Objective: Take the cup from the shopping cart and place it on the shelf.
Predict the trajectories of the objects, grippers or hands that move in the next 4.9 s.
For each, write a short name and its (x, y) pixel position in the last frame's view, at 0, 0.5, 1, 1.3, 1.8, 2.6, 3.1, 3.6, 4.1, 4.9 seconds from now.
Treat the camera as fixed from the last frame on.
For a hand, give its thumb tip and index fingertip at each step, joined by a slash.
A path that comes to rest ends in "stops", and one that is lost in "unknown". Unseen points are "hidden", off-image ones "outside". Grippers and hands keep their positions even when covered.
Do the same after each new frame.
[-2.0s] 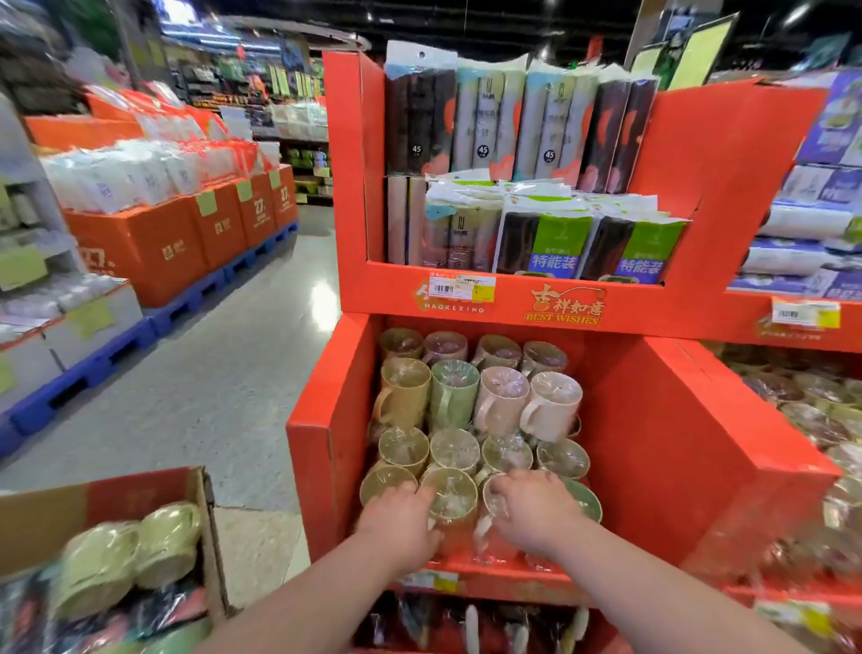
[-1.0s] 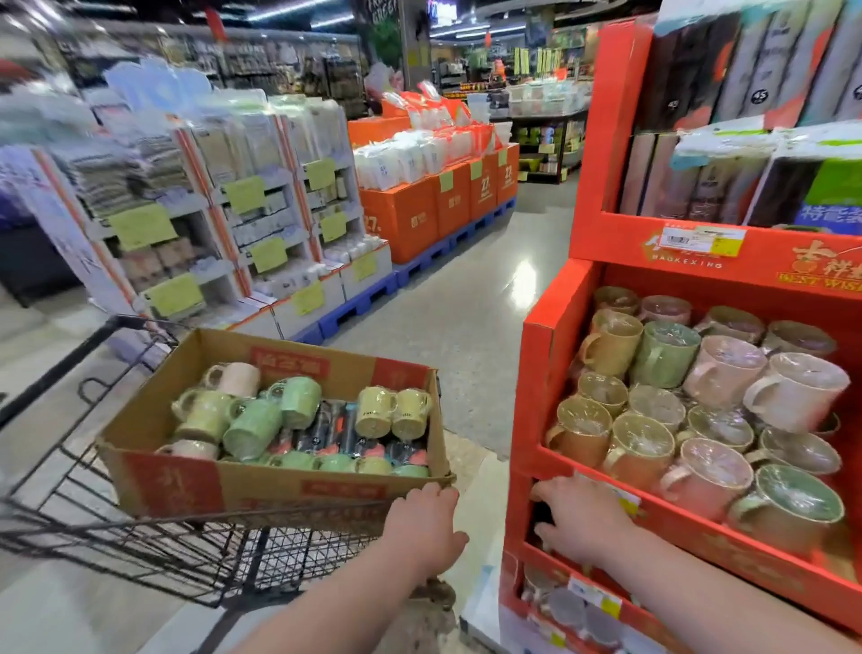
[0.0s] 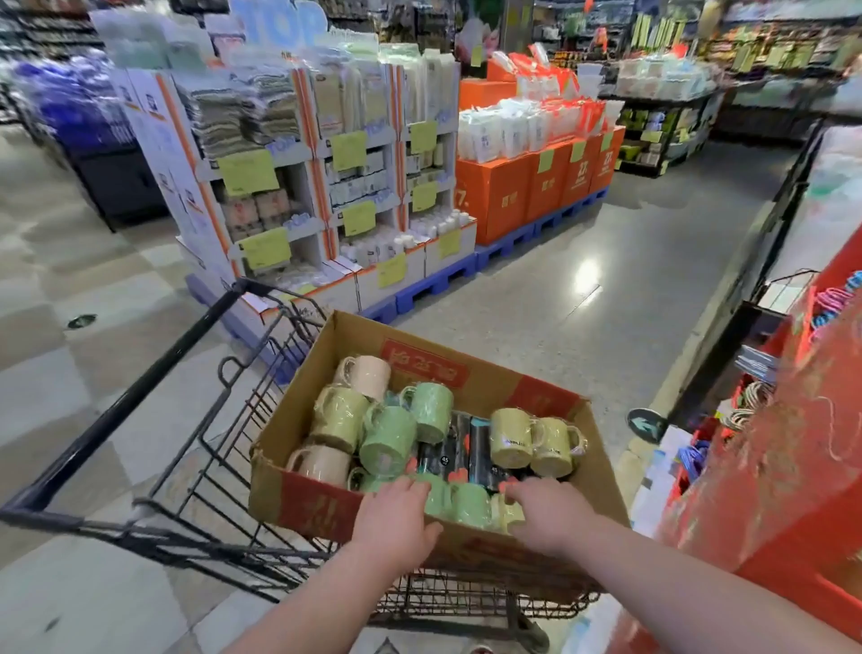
green plastic-wrapped mug: (388, 440) (388, 440) (388, 440) (379, 446) (401, 443) (383, 449) (384, 454) (391, 454) (411, 442) (491, 483)
green plastic-wrapped mug: (430, 411) (430, 411) (430, 411) (430, 411) (430, 411) (425, 413) (426, 421) (435, 424) (486, 413) (579, 478)
left hand: (441, 515)/(430, 474) (381, 457)/(369, 432) (373, 438)/(357, 418) (367, 438)/(348, 419) (385, 427)/(367, 436) (361, 441)/(358, 442) (361, 445)/(356, 455) (365, 440)/(361, 442) (385, 424)/(375, 421) (463, 469)/(460, 460)
right hand: (509, 523)/(503, 498) (431, 457)/(430, 448) (379, 432)/(408, 445) (372, 442)/(399, 443) (399, 440)/(415, 434) (411, 393)/(451, 408) (421, 406)/(455, 409) (426, 414)/(456, 416) (476, 417)/(509, 400) (564, 493)/(613, 452)

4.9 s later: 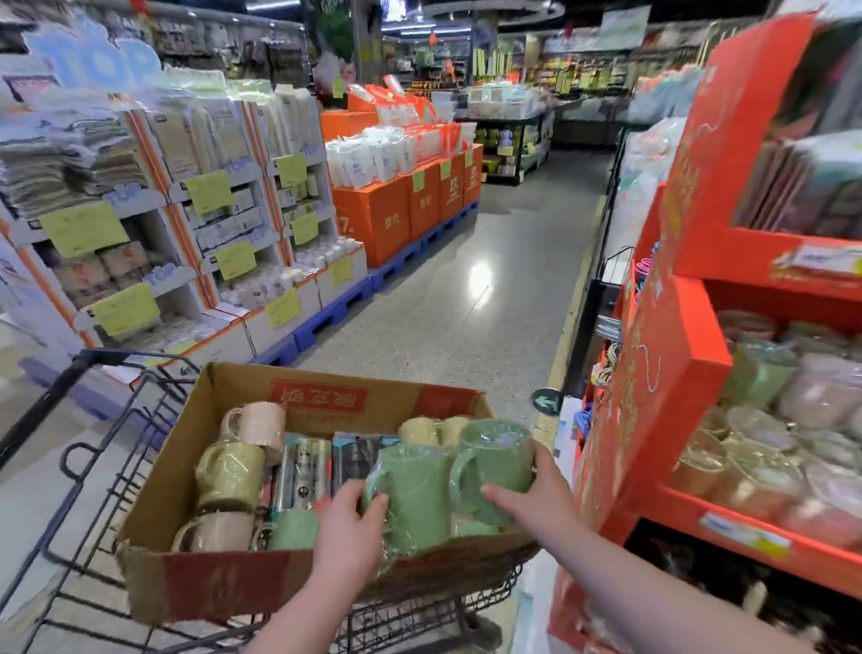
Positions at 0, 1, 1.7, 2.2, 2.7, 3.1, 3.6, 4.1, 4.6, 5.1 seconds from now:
green plastic-wrapped mug: (412, 496) (818, 595) (818, 487) (775, 432) (732, 401) (736, 403) (726, 395) (715, 398) (720, 397) (721, 401)
green plastic-wrapped mug: (493, 469) outside outside outside (856, 450) (830, 443) (784, 422) (764, 418) (768, 418) (757, 403)
left hand: (381, 490)/(378, 482) (799, 587)/(786, 607) (790, 474)/(797, 477) (747, 427)/(749, 424) (716, 404)/(715, 401) (751, 406)/(717, 372) (758, 395)/(744, 362) (748, 403)/(734, 369) (759, 407)/(743, 367) (786, 423)/(764, 390)
right hand: (480, 487)/(519, 437) outside outside outside outside (845, 458)/outside (799, 436)/(826, 403) (778, 433)/(808, 398) (789, 437)/(833, 395) (858, 447)/(836, 400)

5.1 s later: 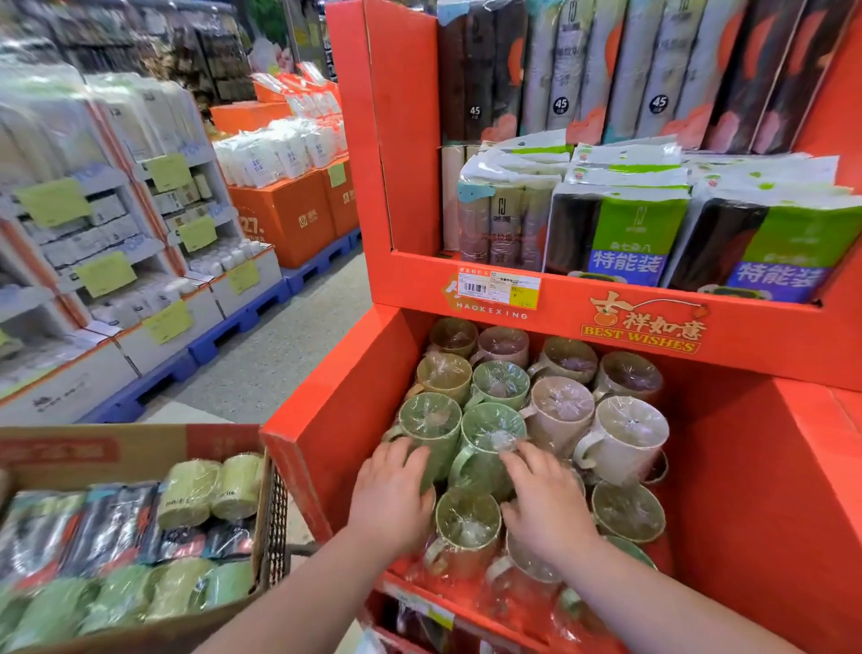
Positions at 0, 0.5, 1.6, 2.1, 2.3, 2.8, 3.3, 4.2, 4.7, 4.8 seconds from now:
yellow plastic-wrapped mug: (189, 492) (189, 492) (189, 492) (189, 492) (189, 492) (189, 492) (180, 491) (169, 505) (163, 534) (151, 537)
yellow plastic-wrapped mug: (238, 485) (238, 485) (238, 485) (238, 485) (238, 485) (238, 485) (229, 487) (228, 511) (222, 520) (212, 520)
left hand: (432, 479)/(429, 437) (416, 558)/(401, 529) outside outside outside (122, 516)/(125, 508) (189, 491)/(193, 480) (170, 483)/(148, 490) (127, 511)/(129, 516) (116, 516)/(116, 524)
right hand: (504, 499)/(500, 442) (459, 566)/(445, 523) outside (69, 643)/(78, 610) (104, 575)/(115, 562) (211, 486)/(218, 474) (219, 488)/(231, 470) (228, 490)/(249, 473) (218, 505)/(233, 496) (210, 509)/(218, 500)

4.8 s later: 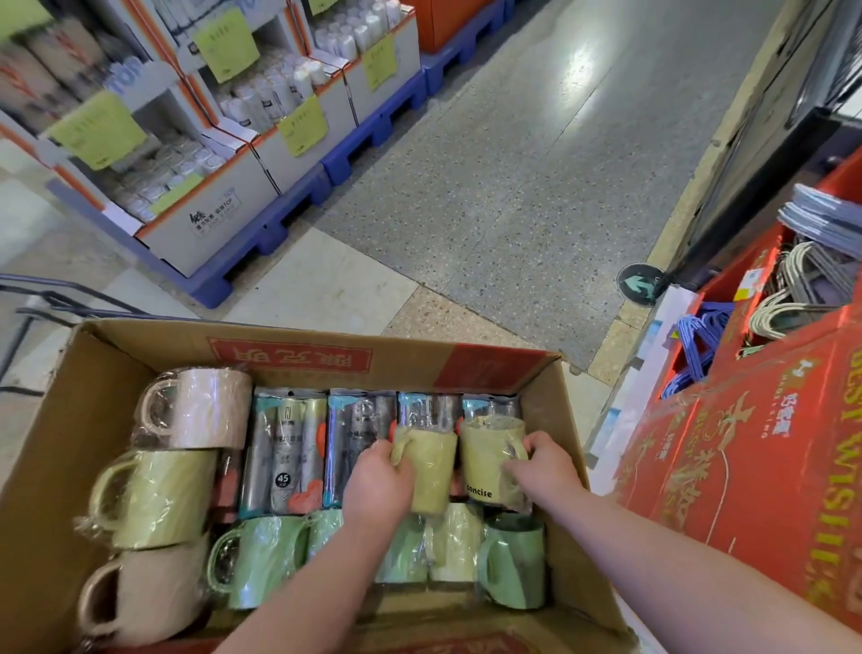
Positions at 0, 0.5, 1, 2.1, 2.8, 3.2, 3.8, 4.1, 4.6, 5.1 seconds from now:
yellow plastic-wrapped mug: (427, 468) (397, 529) outside outside outside outside outside outside outside outside
yellow plastic-wrapped mug: (493, 460) (486, 517) outside hidden hidden outside outside outside outside outside
left hand: (401, 453)/(400, 460) (356, 545)/(356, 541) outside outside unknown
right hand: (508, 461)/(516, 452) (508, 542)/(519, 541) outside unknown

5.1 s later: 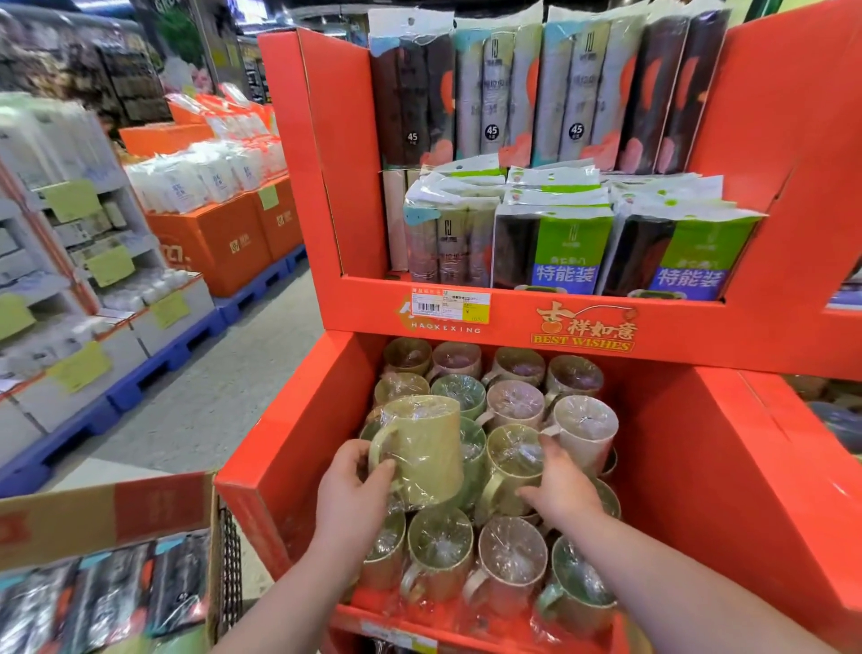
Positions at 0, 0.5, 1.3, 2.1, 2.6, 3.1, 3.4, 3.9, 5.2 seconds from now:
yellow plastic-wrapped mug: (420, 449) (485, 458) (604, 486) (578, 477) (579, 476) (592, 481) (592, 481) (592, 481) hidden
yellow plastic-wrapped mug: (515, 468) (536, 469) (529, 463) (526, 464) (522, 467) (522, 467) (522, 467) (522, 467) hidden
left hand: (389, 459)/(390, 455) (445, 465)/(449, 459) (539, 469)/(533, 436) (521, 474)/(515, 437) (515, 484)/(509, 441) (457, 523)/(461, 472) (422, 576)/(433, 516) outside/(407, 598) outside
right hand: (516, 485)/(541, 429) (545, 428)/(549, 415) (594, 497)/(635, 431) (581, 504)/(600, 431) (567, 502)/(585, 436) (511, 527)/(519, 480) (476, 572)/(481, 512) outside/(462, 598) outside

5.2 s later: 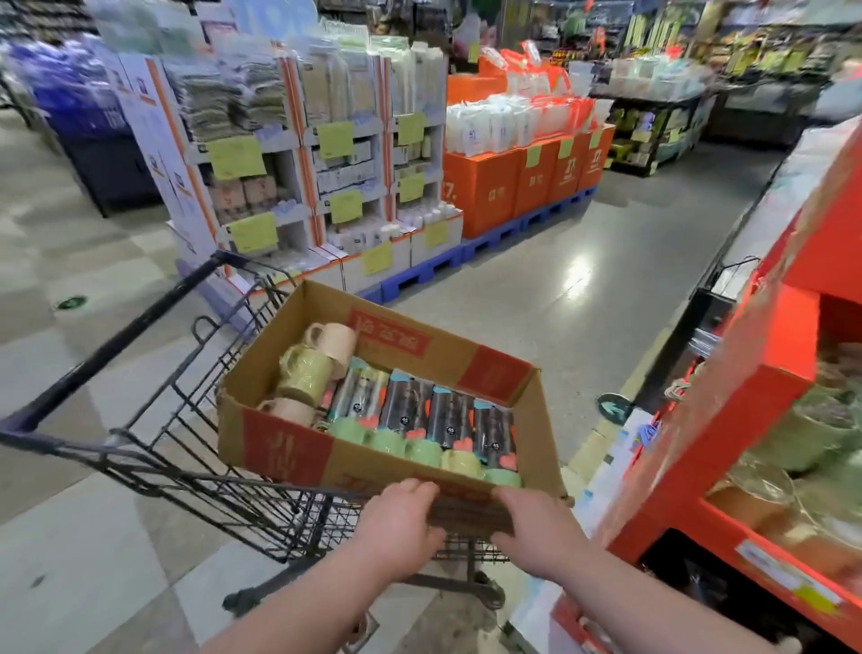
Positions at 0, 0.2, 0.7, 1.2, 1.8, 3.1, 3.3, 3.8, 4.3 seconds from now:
green plastic-wrapped mug: (501, 477) (501, 477) (501, 477) (501, 477) (484, 489) (447, 460) (435, 453) (421, 447) (424, 446)
yellow plastic-wrapped mug: (461, 464) (461, 464) (461, 464) (461, 464) (461, 464) (461, 464) (461, 464) (480, 476) (478, 490)
left hand: (445, 521)/(437, 479) (388, 496)/(382, 458) (357, 459)/(353, 428) (390, 429)/(386, 414) (432, 444)/(429, 436) (436, 437)/(421, 439) (424, 429)/(417, 433) (401, 422)/(387, 425) (405, 428)/(401, 429)
right hand: (496, 528)/(488, 499) (443, 510)/(440, 479) (447, 475)/(449, 447) (469, 454)/(472, 433) (488, 469)/(487, 459) (443, 425)/(437, 422) (437, 418)/(434, 412) (478, 469)/(490, 463) (486, 479)/(502, 464)

